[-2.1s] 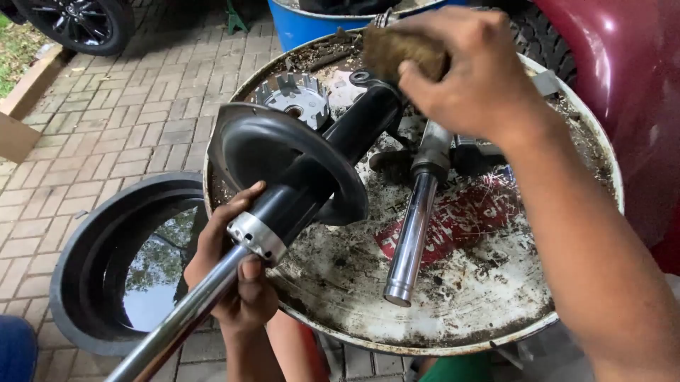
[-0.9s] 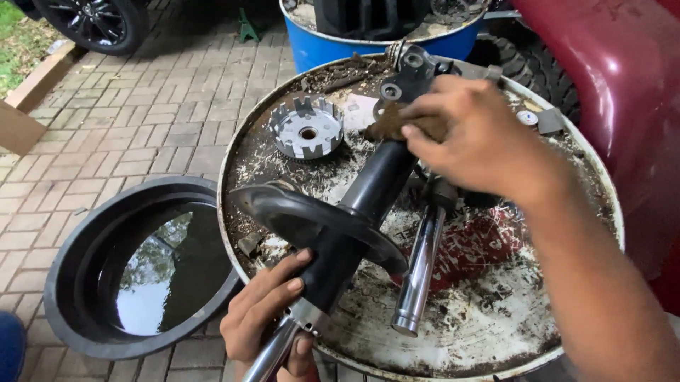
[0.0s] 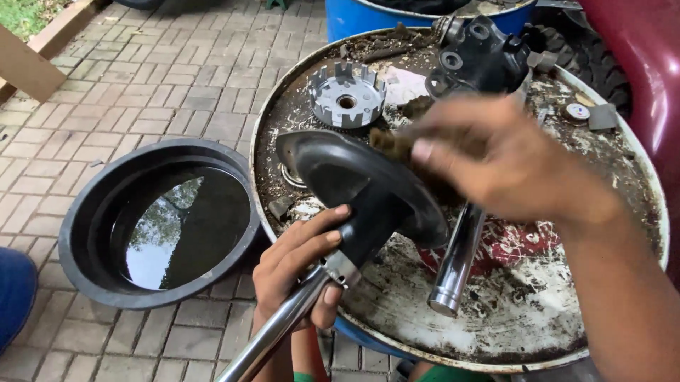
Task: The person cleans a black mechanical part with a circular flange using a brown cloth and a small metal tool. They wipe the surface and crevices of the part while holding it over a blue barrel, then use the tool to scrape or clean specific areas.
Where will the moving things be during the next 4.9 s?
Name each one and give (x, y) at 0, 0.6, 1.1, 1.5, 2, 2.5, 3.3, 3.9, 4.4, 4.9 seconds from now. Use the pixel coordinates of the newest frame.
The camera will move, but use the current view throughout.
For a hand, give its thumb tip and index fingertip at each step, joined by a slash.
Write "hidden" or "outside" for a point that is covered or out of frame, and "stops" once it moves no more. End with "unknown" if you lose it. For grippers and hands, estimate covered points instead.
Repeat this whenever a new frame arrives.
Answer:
black shock absorber strut with chrome rod: (377, 210) (355, 184) (359, 208) (344, 191) (360, 197) (360, 179) (373, 166) stops
brown cleaning cloth: (420, 149) (377, 201) (387, 207) (369, 207) (409, 264) (479, 91) (466, 79) (477, 112) (482, 103) (445, 101)
left hand: (333, 289)/(338, 238) (325, 276)/(330, 227) (327, 293)/(331, 240) (315, 284)/(321, 231) (318, 273)/(321, 224) (311, 234)/(316, 187) (345, 238)/(320, 164) stops
right hand: (418, 158)/(396, 153) (427, 262)/(395, 182) (414, 235)/(408, 221) (371, 239)/(383, 203) (408, 281)/(391, 254) (472, 80)/(476, 48) (468, 97)/(469, 77) (475, 129)/(479, 122) (483, 121)/(480, 97) (448, 125)/(431, 85)

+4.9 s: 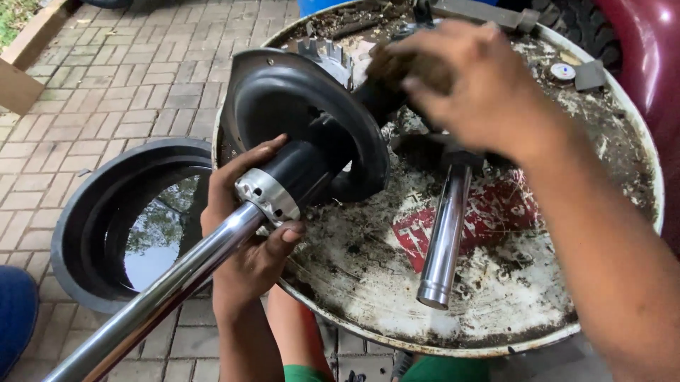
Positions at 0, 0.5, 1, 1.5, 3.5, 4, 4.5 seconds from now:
brown cleaning cloth: (409, 69) (392, 95) (399, 108) (398, 59) (440, 73) (451, 28) (479, 21)
right hand: (415, 96)/(392, 52) (393, 111)/(374, 76) (383, 123)/(357, 100) (396, 82)/(397, 32) (427, 80)/(437, 78) (453, 43)/(456, 14) (487, 35)/(489, 10)

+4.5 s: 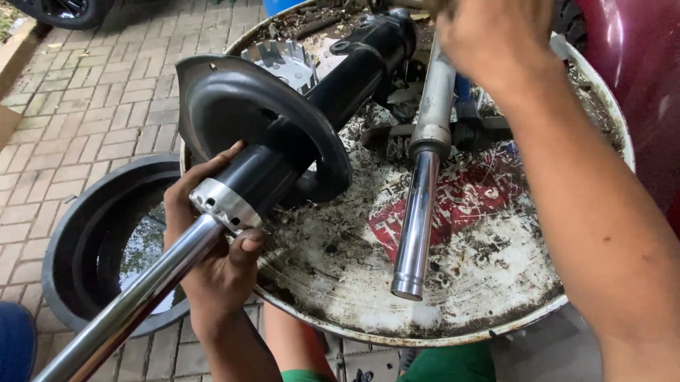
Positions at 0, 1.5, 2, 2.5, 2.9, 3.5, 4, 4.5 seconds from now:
brown cleaning cloth: (433, 8) (400, 76) (397, 87) (342, 86) (396, 33) (369, 51) (384, 50) (352, 81)
left hand: (253, 239)/(220, 163) (250, 240)/(217, 165) (255, 240)/(219, 164) (256, 240)/(216, 163) (255, 243)/(217, 164) (254, 242)/(218, 164) (251, 245)/(217, 166) (156, 309)/(216, 162)
right hand: (443, 22)/outside (395, 71)/(373, 58) (389, 91)/(376, 87) (338, 98)/(311, 66) (381, 58)/(381, 35) (363, 66)/(356, 61) (381, 64)/(383, 30) (342, 85)/(331, 42)

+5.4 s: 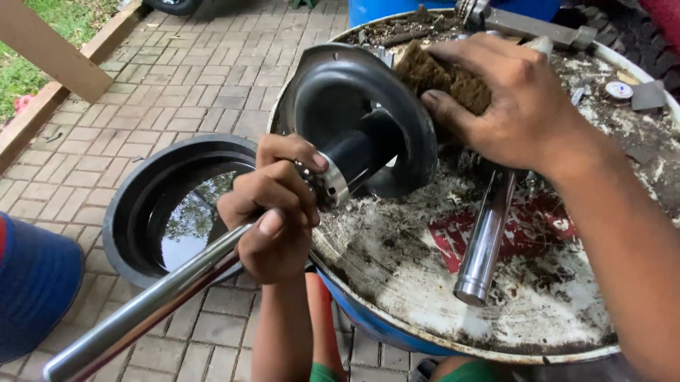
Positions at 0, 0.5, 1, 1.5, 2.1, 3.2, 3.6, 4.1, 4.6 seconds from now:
black shock absorber strut with chrome rod: (375, 138) (361, 135) (344, 131) (351, 135) (339, 133) (319, 150) (311, 142) (313, 148) (296, 177)
brown cleaning cloth: (441, 79) (479, 46) (512, 34) (436, 94) (431, 100) (432, 109) (373, 46) (454, 132) (267, 86)
left hand: (280, 220)/(302, 226) (278, 224)/(285, 227) (276, 216)/(282, 222) (280, 219)/(284, 225) (271, 215)/(280, 223) (270, 209)/(270, 230) (273, 204)/(275, 228) (276, 208)/(284, 230) (251, 207)/(281, 187)
right hand: (425, 109)/(432, 47) (458, 69)/(486, 4) (498, 63)/outside (447, 102)/(432, 91) (387, 118)/(417, 56) (387, 117)/(410, 96) (327, 56)/(352, 43) (423, 150)/(445, 122) (289, 88)/(281, 66)

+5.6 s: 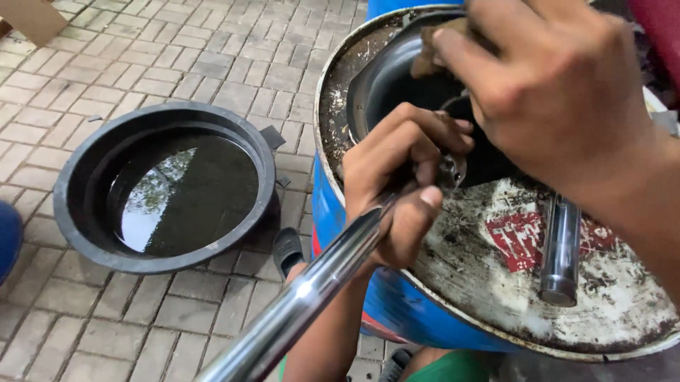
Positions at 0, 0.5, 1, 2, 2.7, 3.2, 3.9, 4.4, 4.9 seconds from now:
black shock absorber strut with chrome rod: (467, 129) (467, 125) (473, 136) (478, 127) (519, 130) (509, 141) (492, 133) (469, 131) (470, 122)
brown cleaning cloth: (441, 48) (455, 33) (469, 78) (456, 85) (508, 34) (500, 101) (466, 244) (340, 97) (350, 105)
left hand: (432, 186)/(427, 190) (430, 185)/(427, 192) (435, 195)/(432, 197) (445, 186)/(428, 188) (490, 177)/(454, 187) (484, 179)/(450, 177) (481, 300)/(406, 212) (352, 114)/(321, 64) (346, 125)/(346, 116)
right hand: (472, 31)/(463, 47) (464, 39)/(505, 63) (462, 58)/(494, 56) (452, 67)/(490, 79) (464, 56)/outside (509, 114)/(537, 51) (500, 298)/(480, 230) (500, 100)/(521, 41) (505, 88)/(519, 21)

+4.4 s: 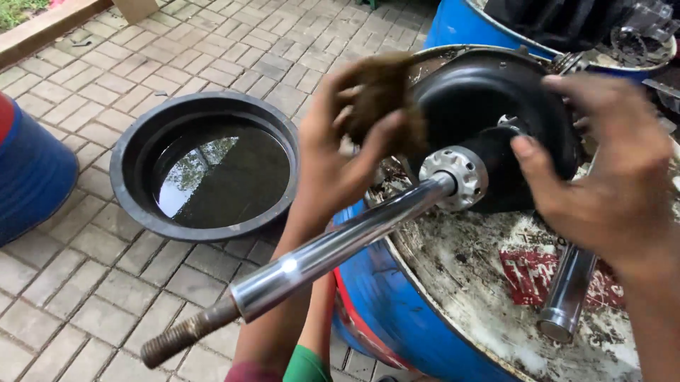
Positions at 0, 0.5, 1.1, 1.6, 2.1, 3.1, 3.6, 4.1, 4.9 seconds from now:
black shock absorber strut with chrome rod: (494, 156) (497, 149) (503, 156) (511, 160) stops
brown cleaning cloth: (385, 104) (392, 115) (416, 85) (430, 133) (430, 139) (474, 127) (460, 122) (449, 118) (499, 117)
left hand: (392, 120)/(375, 74) (385, 132)/(386, 124) (429, 96)/(439, 48) (422, 145)/(430, 136) (445, 156)/(450, 139) (489, 132)/(516, 122) (414, 153)/(452, 146) (419, 140)/(446, 141) (483, 114)/(449, 115)
right hand: (529, 135)/(556, 85) (536, 124)/(556, 68) (540, 129)/(559, 69) (544, 130)/(563, 70) (546, 132)/(568, 71) (549, 129)/(575, 66) (552, 134)/(579, 65) (549, 133)/(574, 67) (545, 131)/(585, 72)

